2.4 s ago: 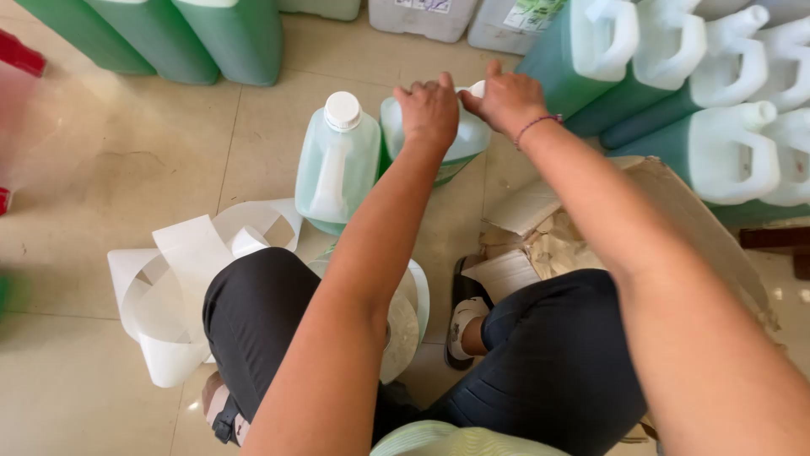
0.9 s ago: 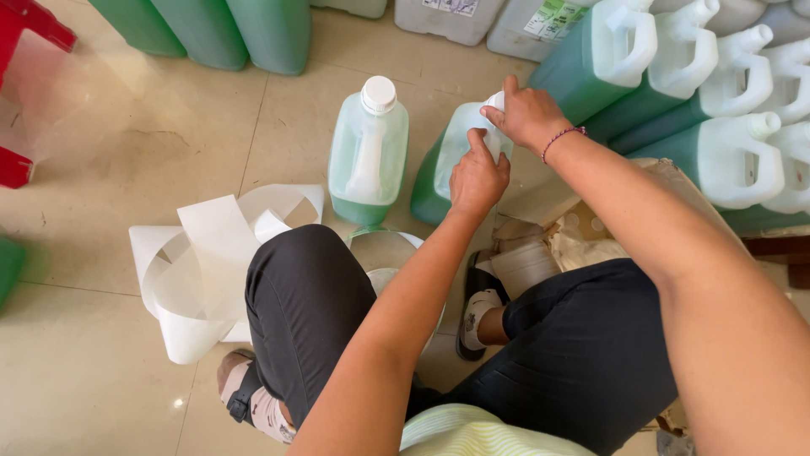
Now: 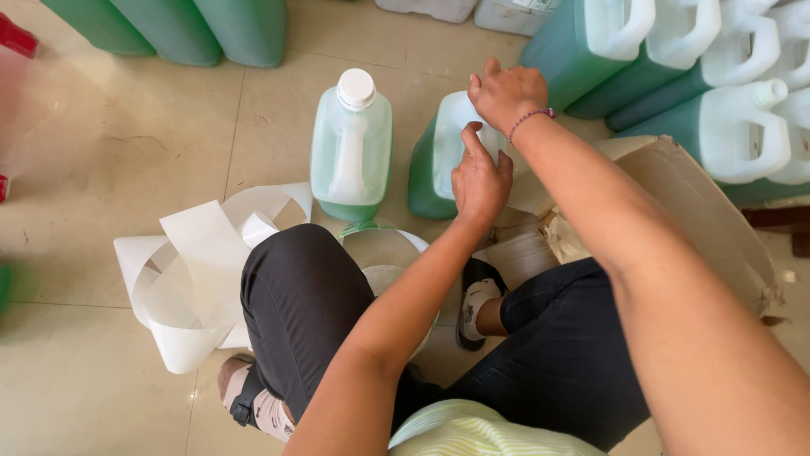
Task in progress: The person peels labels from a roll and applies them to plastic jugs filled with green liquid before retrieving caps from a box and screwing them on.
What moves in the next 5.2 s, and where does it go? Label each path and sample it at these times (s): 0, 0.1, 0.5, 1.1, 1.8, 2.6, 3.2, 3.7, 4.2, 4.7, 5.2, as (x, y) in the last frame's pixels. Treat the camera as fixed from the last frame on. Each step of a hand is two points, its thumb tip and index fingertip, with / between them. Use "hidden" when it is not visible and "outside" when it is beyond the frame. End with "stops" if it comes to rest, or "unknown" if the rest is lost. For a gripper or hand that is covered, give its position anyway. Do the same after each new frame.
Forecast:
capped plastic jug of green liquid: (351, 152) (351, 152) (351, 152) (351, 152) (351, 152) (351, 152) (351, 152) (351, 152) (351, 152) (380, 148) (348, 181)
capped plastic jug of green liquid: (449, 155) (455, 156) (469, 165) (466, 165) (469, 166) (501, 155) (482, 169) (492, 164) (466, 178) (465, 148) (427, 145)
white screw cap: (501, 102) (502, 103) (505, 106) (493, 98) (482, 99) (540, 86) (520, 103) (525, 83) (494, 100) (460, 81) (423, 77)
left hand: (501, 154)/(475, 124) (508, 159)/(480, 126) (525, 171)/(503, 144) (519, 168)/(490, 140) (519, 172)/(487, 145) (544, 84)/(547, 77) (522, 107)/(536, 108) (539, 91)/(528, 81) (509, 114)/(504, 101) (395, 127)/(377, 124) (370, 163)/(363, 184)
right hand: (477, 79)/(500, 81) (479, 78)/(500, 84) (495, 110)/(518, 96) (482, 100)/(505, 94) (474, 96)/(500, 94) (499, 162)/(513, 140) (486, 174)/(499, 161) (497, 163)/(508, 151) (471, 176)/(478, 162) (481, 153)/(484, 151) (444, 141)/(453, 141)

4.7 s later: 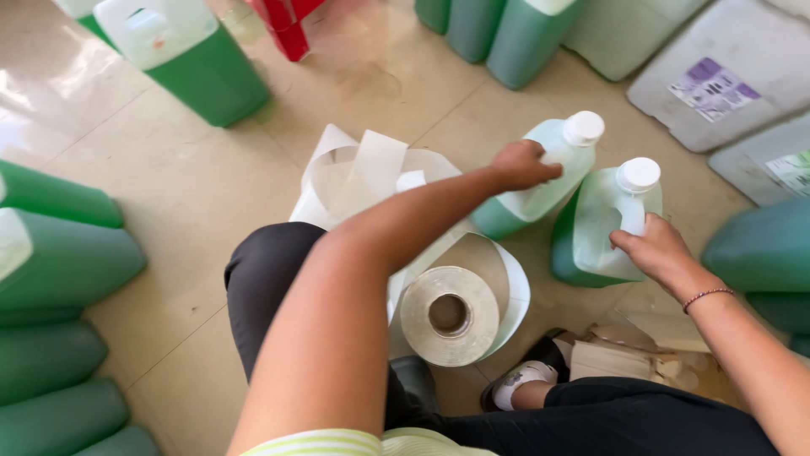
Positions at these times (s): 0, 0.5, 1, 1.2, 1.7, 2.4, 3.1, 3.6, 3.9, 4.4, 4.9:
capped plastic jug of green liquid: (538, 180) (499, 184) (396, 202) (292, 175) (142, 351) (119, 439) outside outside outside outside (39, 449)
capped plastic jug of green liquid: (605, 228) (571, 208) (576, 203) (594, 225) (556, 216) (354, 222) (89, 418) (7, 418) (4, 416) outside outside
white screw cap: (639, 174) (606, 156) (607, 150) (570, 157) (468, 179) (295, 215) (5, 437) outside outside outside outside
left hand: (562, 171)/(547, 164) (527, 181)/(508, 194) (402, 170)/(387, 173) (296, 157)/(291, 158) (127, 334)/(132, 333) (108, 435)/(116, 437) outside outside outside outside outside/(67, 434)
right hand: (617, 240)/(619, 241) (589, 213)/(596, 219) (595, 202)/(604, 197) (594, 199)/(603, 192) (561, 208)/(568, 197) (376, 198)/(365, 176) (70, 400)/(59, 388) outside outside outside (218, 213)/(215, 191)

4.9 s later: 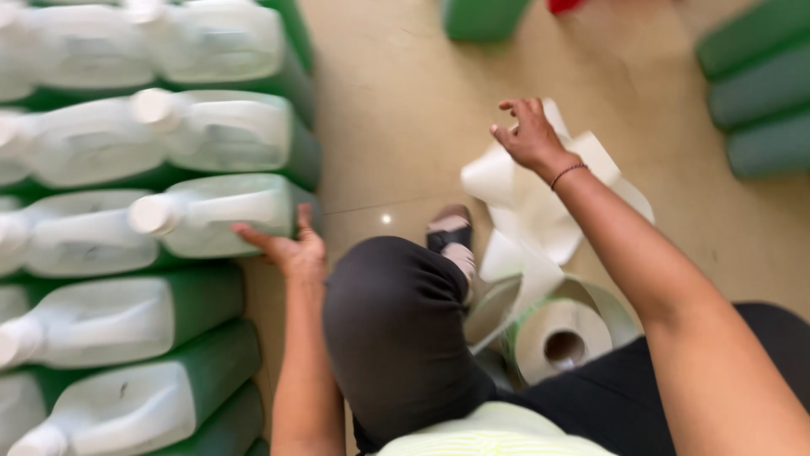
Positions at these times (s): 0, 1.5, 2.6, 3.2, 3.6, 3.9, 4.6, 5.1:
uncapped jug of green liquid with black mark: hidden outside outside outside outside (772, 406) (732, 232) (673, 160)
left hand: (235, 232)/(246, 216) outside outside outside outside outside outside (755, 136)/(799, 139)
right hand: (494, 129)/(503, 106) outside outside outside outside outside outside outside

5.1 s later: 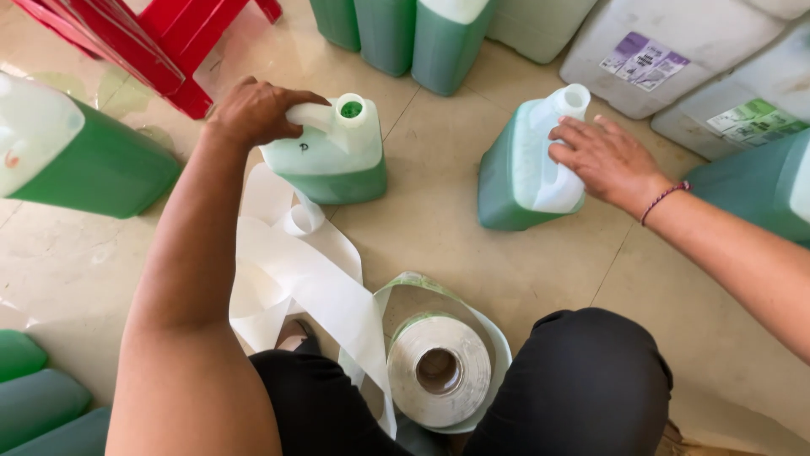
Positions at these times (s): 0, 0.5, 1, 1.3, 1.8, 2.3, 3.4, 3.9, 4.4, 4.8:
uncapped jug of green liquid with black mark: (329, 155) (340, 150) (351, 151) (344, 137) (276, 131) stops
uncapped jug of green liquid with red mark: (532, 162) (491, 163) (445, 150) (441, 137) (417, 131) stops
uncapped plastic jug of green liquid: (753, 184) (753, 184) (753, 184) (753, 184) (753, 184) outside (597, 190) (531, 165) (531, 158) (529, 151)
uncapped plastic jug of green liquid: outside outside outside outside outside outside (801, 234) (792, 256) (794, 271) (687, 250)
left hand: (296, 134)/(322, 105) (304, 128)/(318, 102) (322, 127)/(326, 101) (320, 118)/(325, 88) (567, 73)/(591, 17) outside (588, 171)/(611, 154) (513, 142)/(533, 122) (510, 136)/(532, 117) (507, 127)/(529, 108)
right hand: (577, 159)/(560, 154) (498, 154)/(503, 129) (421, 128)/(431, 110) (420, 113)/(429, 83) (667, 76)/(692, 48) outside outside outside outside (698, 231)/(716, 216)

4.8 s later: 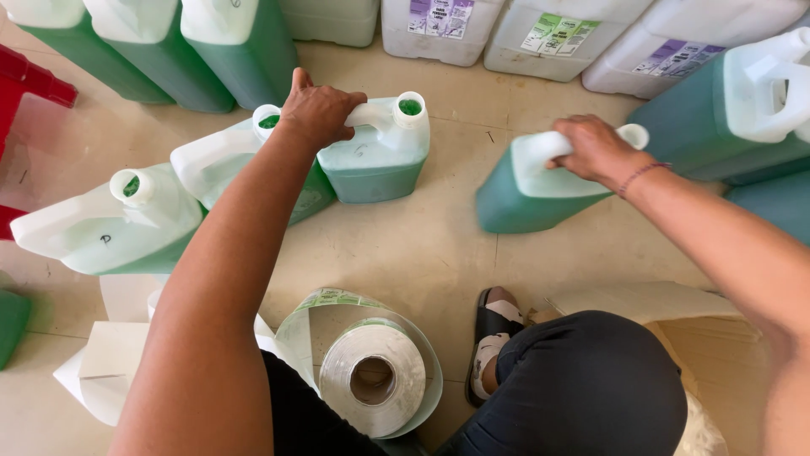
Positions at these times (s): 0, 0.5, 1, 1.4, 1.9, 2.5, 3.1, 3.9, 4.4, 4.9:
uncapped plastic jug of green liquid: (376, 149) (372, 156) (359, 140) (358, 133) (362, 137) (358, 143) (367, 150) stops
uncapped plastic jug of green liquid: (551, 181) (476, 159) (471, 134) (479, 145) stops
uncapped jug of blue-green liquid: (721, 108) (721, 108) (721, 108) (721, 108) (703, 81) (678, 154) (682, 204) (658, 209) (582, 196) (557, 202)
left hand: (345, 135)/(357, 109) (345, 140)/(358, 111) (326, 125)/(333, 98) (326, 116)/(329, 97) (334, 127)/(339, 96) (320, 127)/(321, 102) (332, 221)/(369, 184) (452, 130)/(462, 120) (451, 108)/(466, 98) (370, 225)/(389, 190)
right hand: (548, 164)/(556, 144) (455, 140)/(460, 119) (452, 130)/(459, 96) (680, 14)/outside (743, 76)/(794, 48) (706, 141)/(757, 114) (729, 195)/(725, 171) (665, 201)/(668, 179) (572, 168)/(598, 150) (556, 165)/(583, 131)

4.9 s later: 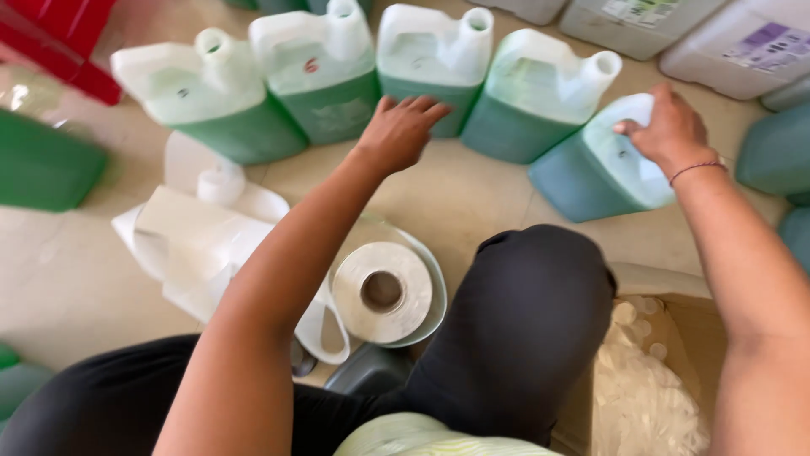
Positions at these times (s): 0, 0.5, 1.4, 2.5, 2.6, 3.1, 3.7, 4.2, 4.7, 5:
white label backing strip: (202, 241) (208, 254) (269, 104) (225, 279) (219, 291) (229, 291) (240, 289) (238, 294) (254, 312) (212, 346)
green and white printed label: hidden hidden (365, 231) (223, 212) (216, 218) (231, 235) (239, 231) (239, 231) (193, 275) (216, 244)
left hand: (420, 140)/(446, 109) (288, 242)/(278, 232) (193, 69)/(206, 48) (200, 144)/(200, 134) (197, 148)/(184, 148) (210, 161)/(191, 156) (216, 162)/(208, 146) (209, 170)/(205, 145) (162, 141)/(154, 123) (226, 216)/(218, 150)
right hand: (615, 128)/(653, 97) (462, 65)/(473, 56) (281, 118)/(299, 97) (142, 147)/(124, 99) (143, 153)/(114, 104) (162, 165)/(144, 138) (175, 161)/(164, 143) (179, 153)/(178, 145) (96, 195)/(102, 214) (154, 165)/(136, 169)

